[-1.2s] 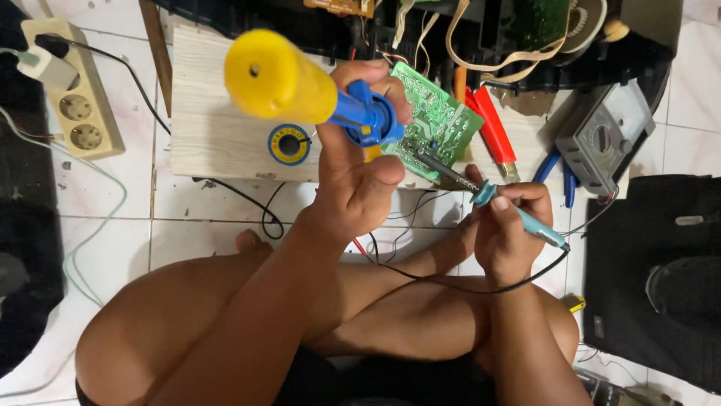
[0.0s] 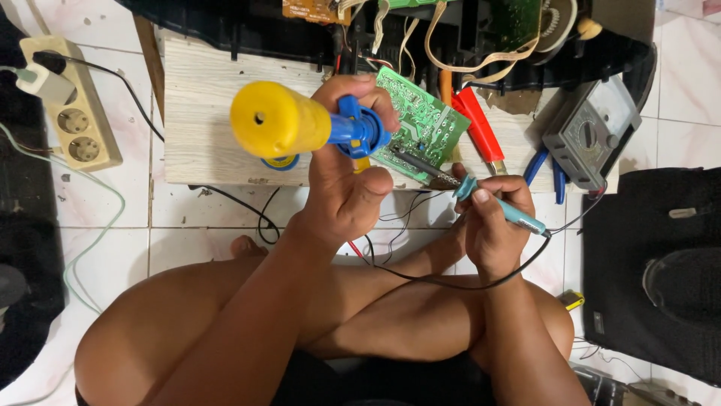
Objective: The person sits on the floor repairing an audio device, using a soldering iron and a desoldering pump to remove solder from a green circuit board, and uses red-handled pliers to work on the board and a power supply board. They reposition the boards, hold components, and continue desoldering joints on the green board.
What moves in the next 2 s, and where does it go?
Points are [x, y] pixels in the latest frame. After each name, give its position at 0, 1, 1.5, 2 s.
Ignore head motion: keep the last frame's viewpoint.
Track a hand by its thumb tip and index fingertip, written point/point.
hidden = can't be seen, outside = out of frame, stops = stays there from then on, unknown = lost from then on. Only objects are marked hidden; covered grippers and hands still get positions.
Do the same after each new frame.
yellow and blue desoldering pump: [315, 125] [328, 135] [318, 134] [317, 141]
left hand: [387, 174]/[366, 81] [394, 181]/[372, 85] [392, 179]/[370, 86] [391, 189]/[372, 91]

